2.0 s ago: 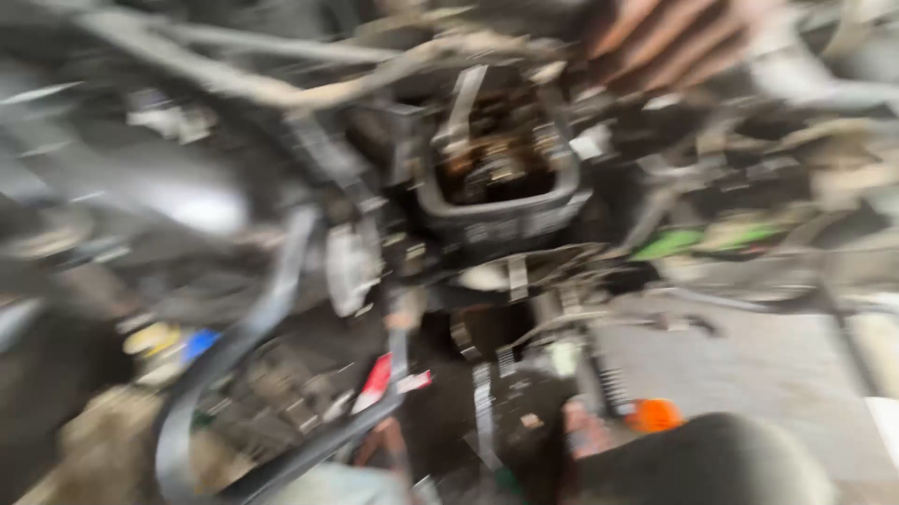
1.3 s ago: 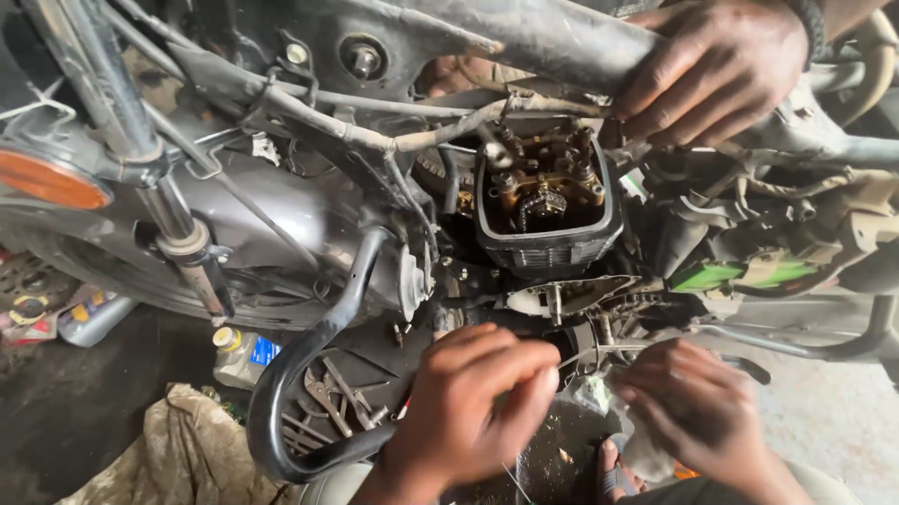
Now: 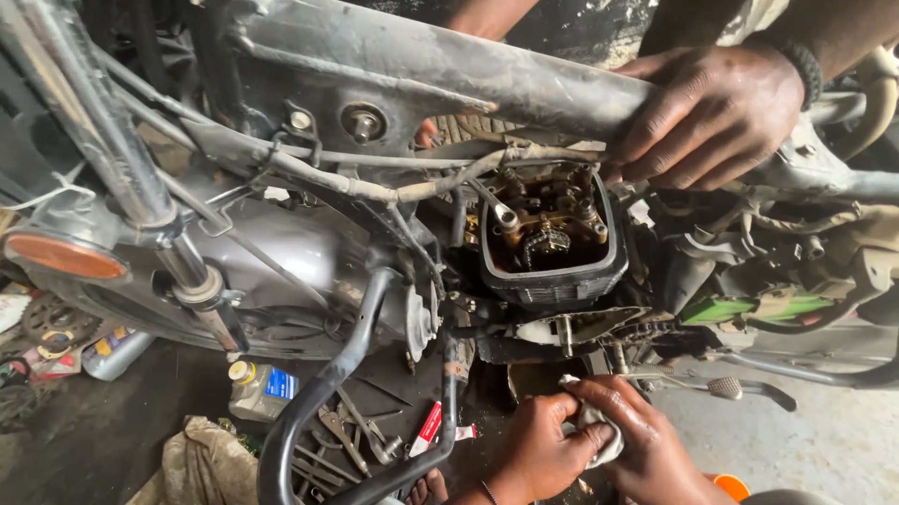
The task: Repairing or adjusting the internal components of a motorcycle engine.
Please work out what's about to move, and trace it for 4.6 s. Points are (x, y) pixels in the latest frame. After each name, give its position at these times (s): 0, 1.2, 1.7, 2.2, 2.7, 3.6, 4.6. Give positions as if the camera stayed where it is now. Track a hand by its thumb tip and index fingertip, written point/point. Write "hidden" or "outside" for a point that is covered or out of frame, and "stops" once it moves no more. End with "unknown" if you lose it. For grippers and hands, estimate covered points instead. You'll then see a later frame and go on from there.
small white rag: (598, 428) (591, 427) (591, 428) (594, 427) (594, 432) outside outside
left hand: (607, 427)/(592, 428) (600, 421)/(587, 426) (601, 424)/(581, 431) (604, 423)/(582, 431) (604, 429)/(582, 437) (334, 327)/(323, 344) (330, 350)/(324, 344)
right hand: (588, 453)/(573, 383) (583, 455)/(567, 384) (580, 451)/(566, 384) (589, 450)/(570, 384) (591, 454)/(569, 387) (870, 362)/outside outside

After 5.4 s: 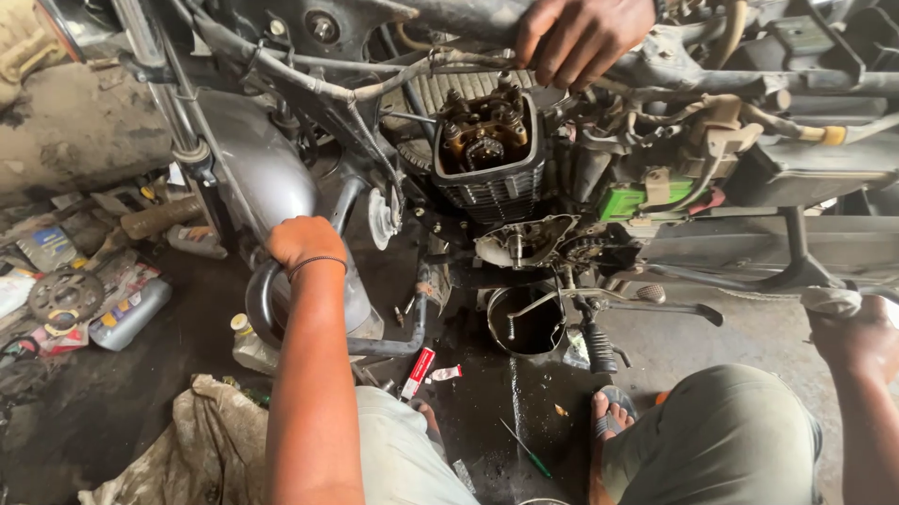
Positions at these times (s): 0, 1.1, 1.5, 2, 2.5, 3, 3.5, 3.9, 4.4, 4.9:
right hand: (802, 300)/(848, 316) (805, 301)/(827, 324) (804, 298)/(827, 327) (801, 301)/(846, 320) (800, 312)/(851, 331) stops

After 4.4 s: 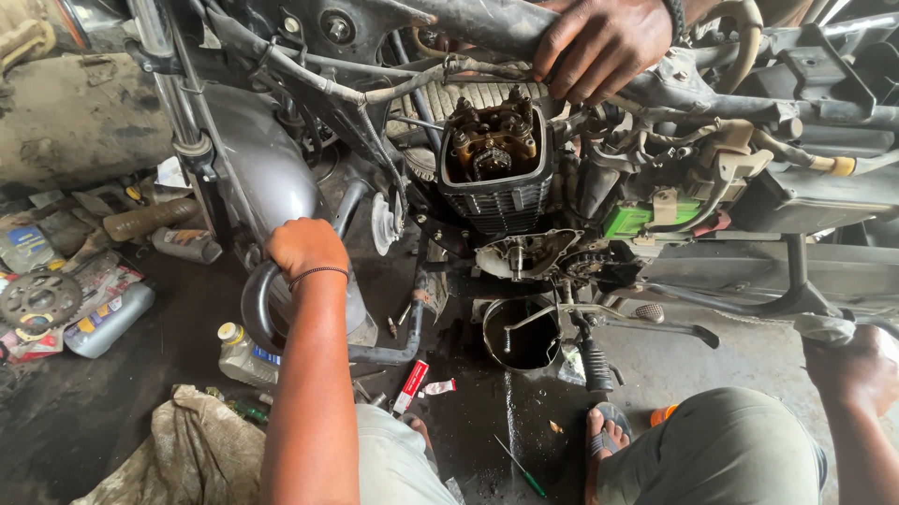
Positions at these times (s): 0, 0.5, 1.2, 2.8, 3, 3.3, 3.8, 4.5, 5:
small white rag: (825, 330) (826, 330) (825, 329) hidden (784, 307) (614, 330) (605, 331) stops
left hand: (314, 248)/(315, 257) (314, 245)/(315, 257) (314, 246)/(314, 257) (330, 244)/(325, 247) (349, 250)/(330, 247) (359, 226)/(323, 233) (369, 232)/(343, 211) (362, 223)/(344, 198) (367, 222)/(348, 194)

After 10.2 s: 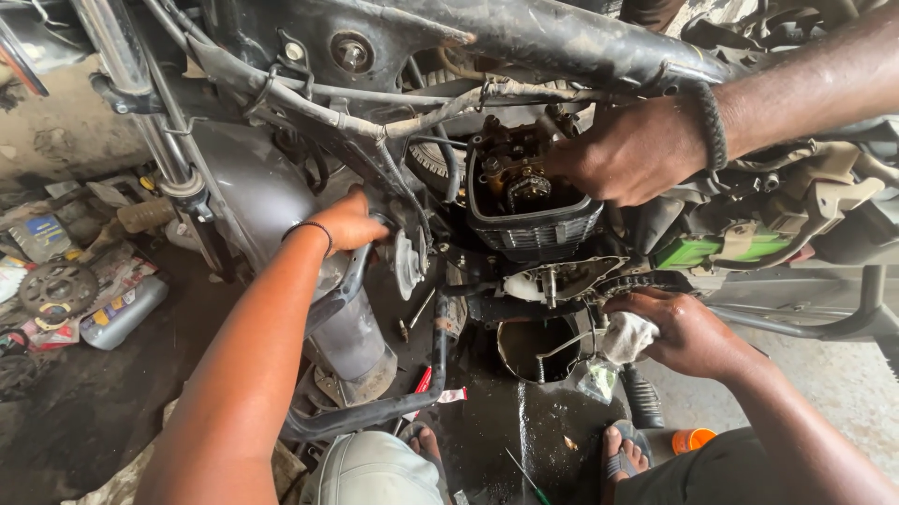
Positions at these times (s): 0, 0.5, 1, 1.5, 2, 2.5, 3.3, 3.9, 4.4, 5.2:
small white rag: (628, 337) (625, 337) (624, 317) (622, 293) (586, 300) (544, 310) (557, 325) (527, 298) (635, 386) (568, 380)
left hand: (385, 233)/(364, 206) (384, 234)/(364, 206) (384, 232)/(356, 194) (397, 223)/(365, 192) (536, 296)/(515, 232) (541, 306)/(553, 303) (554, 335)/(565, 322) (544, 307)/(526, 270) (611, 372)/(613, 358) (547, 323)/(594, 335)
right hand: (635, 343)/(604, 306) (635, 345)/(601, 308) (621, 333)/(610, 297) (627, 304)/(614, 284) (577, 306)/(581, 258) (522, 347)/(555, 273) (541, 361)/(556, 299) (532, 368)/(524, 290) (531, 366)/(513, 341) (549, 399)/(558, 330)

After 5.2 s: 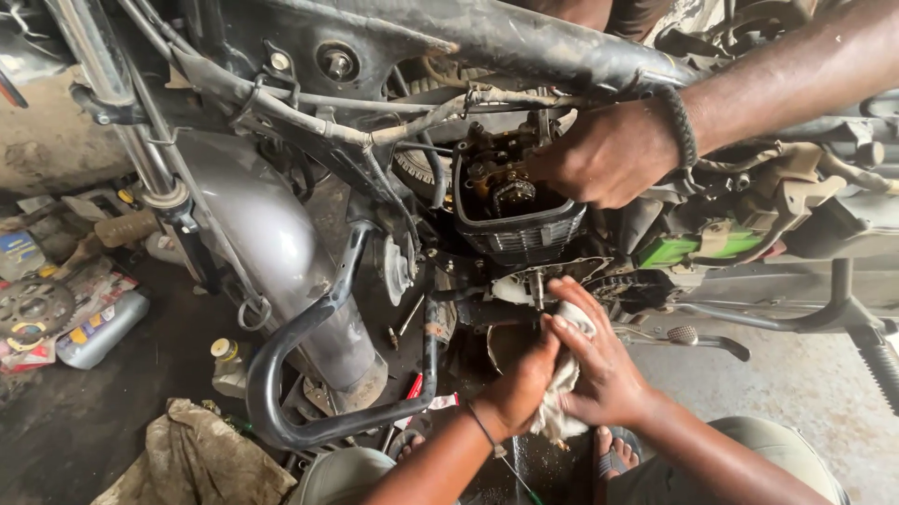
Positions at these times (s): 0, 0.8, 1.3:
small white rag: (565, 368) (563, 353) (565, 347)
left hand: (541, 312)/(588, 322) (556, 335)/(578, 334) (555, 336)/(563, 333)

